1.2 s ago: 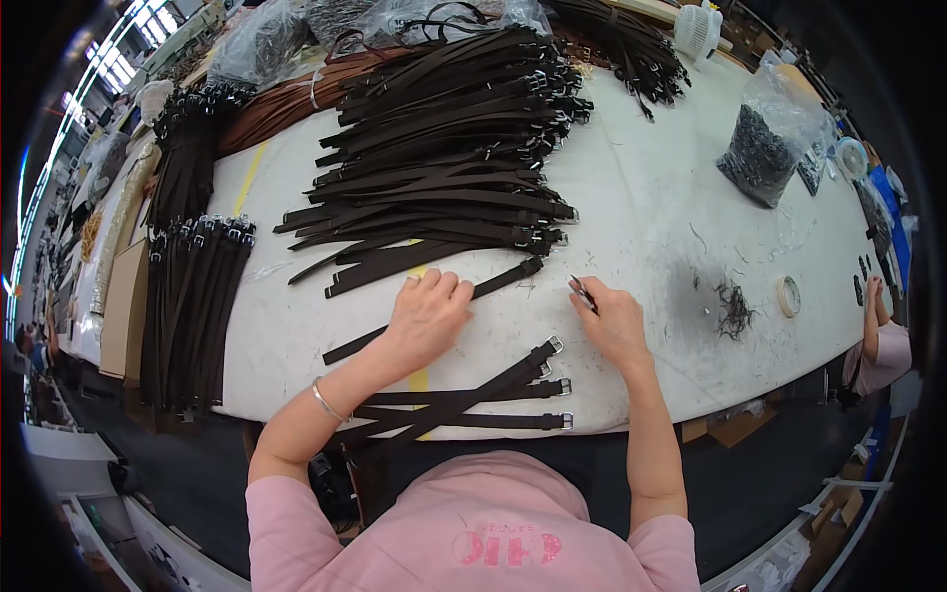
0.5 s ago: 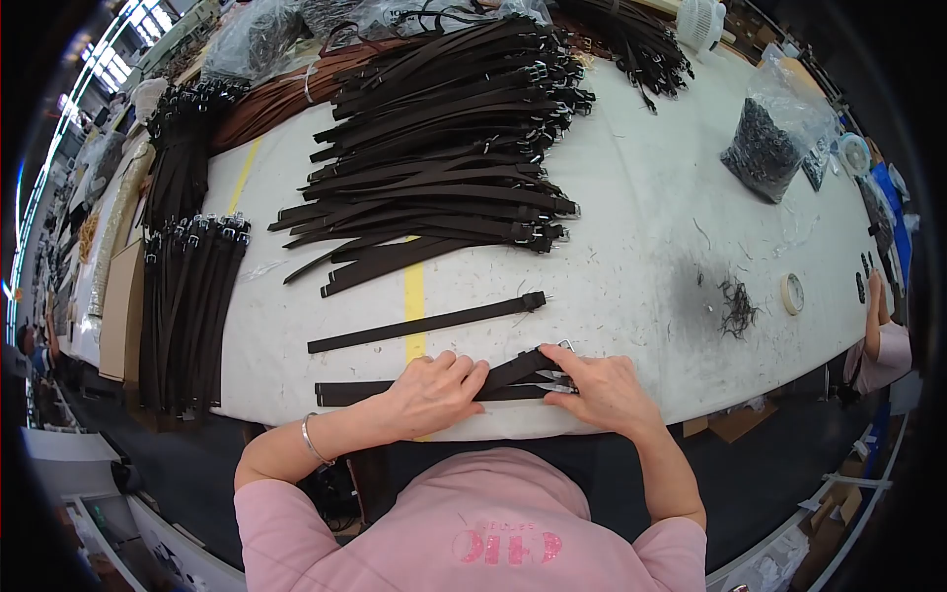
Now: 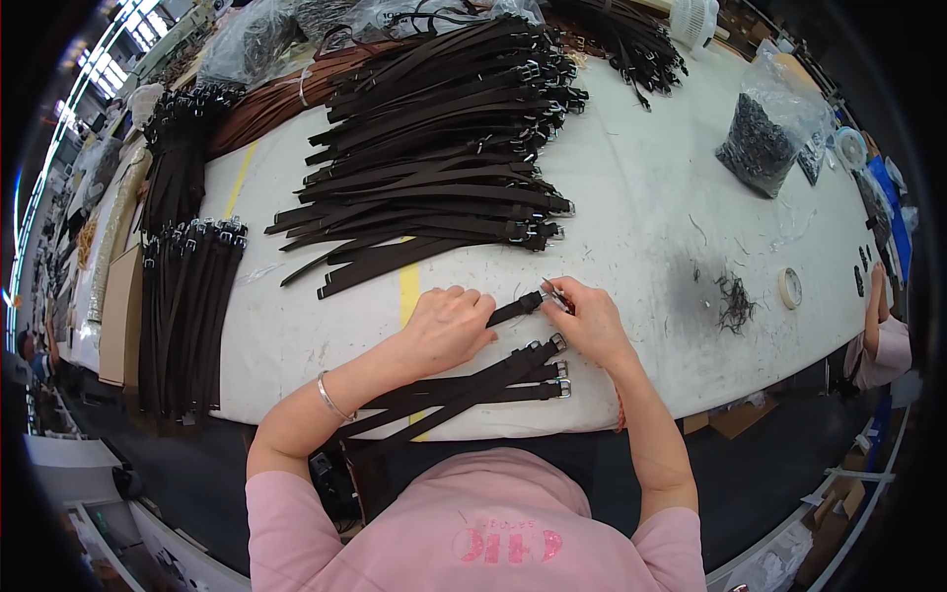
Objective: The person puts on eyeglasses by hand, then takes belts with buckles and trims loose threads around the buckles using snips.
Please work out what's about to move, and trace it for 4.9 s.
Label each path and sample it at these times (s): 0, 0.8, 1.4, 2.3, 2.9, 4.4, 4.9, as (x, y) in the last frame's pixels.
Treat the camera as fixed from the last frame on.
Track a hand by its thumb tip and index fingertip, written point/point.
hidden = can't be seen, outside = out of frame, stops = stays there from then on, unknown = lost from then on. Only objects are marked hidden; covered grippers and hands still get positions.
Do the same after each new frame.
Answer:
dark brown belt with buckle: (432, 334) (441, 331) (447, 328) (449, 328) (450, 337) (506, 295) (512, 292)
metal thread snips: (556, 295) (540, 301) (537, 302) hidden hidden (523, 295) (524, 299)
left hand: (490, 334)/(480, 316) (520, 281)/(518, 286) (526, 276)/(522, 279) (528, 270)/(523, 276) (504, 280)/(501, 276) (502, 300)/(503, 294) (501, 292)/(501, 288)

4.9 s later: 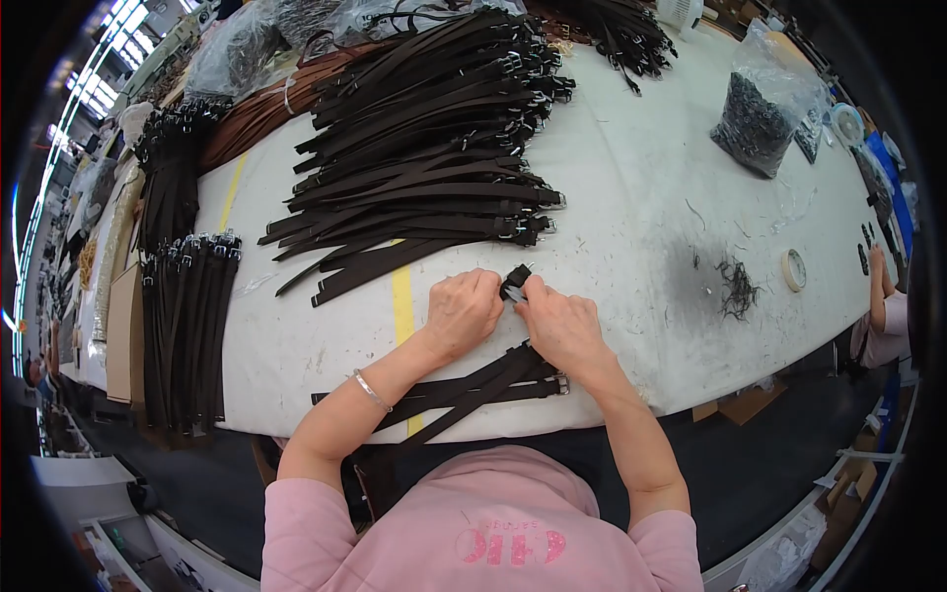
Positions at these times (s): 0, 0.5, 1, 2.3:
dark brown belt with buckle: (503, 290) (500, 290) (439, 336) (413, 364)
metal thread snips: (516, 296) (526, 297) (525, 283) (493, 402)
small bunch of dark belts: (468, 391) (468, 391) (468, 391) (445, 407)
left hand: (492, 290)/(492, 287) (489, 283)/(488, 279) (434, 254)/(427, 261) (324, 321)/(315, 326)
right hand: (522, 305)/(538, 300) (529, 307)/(545, 294) (530, 295)/(525, 267) (525, 396)/(525, 389)

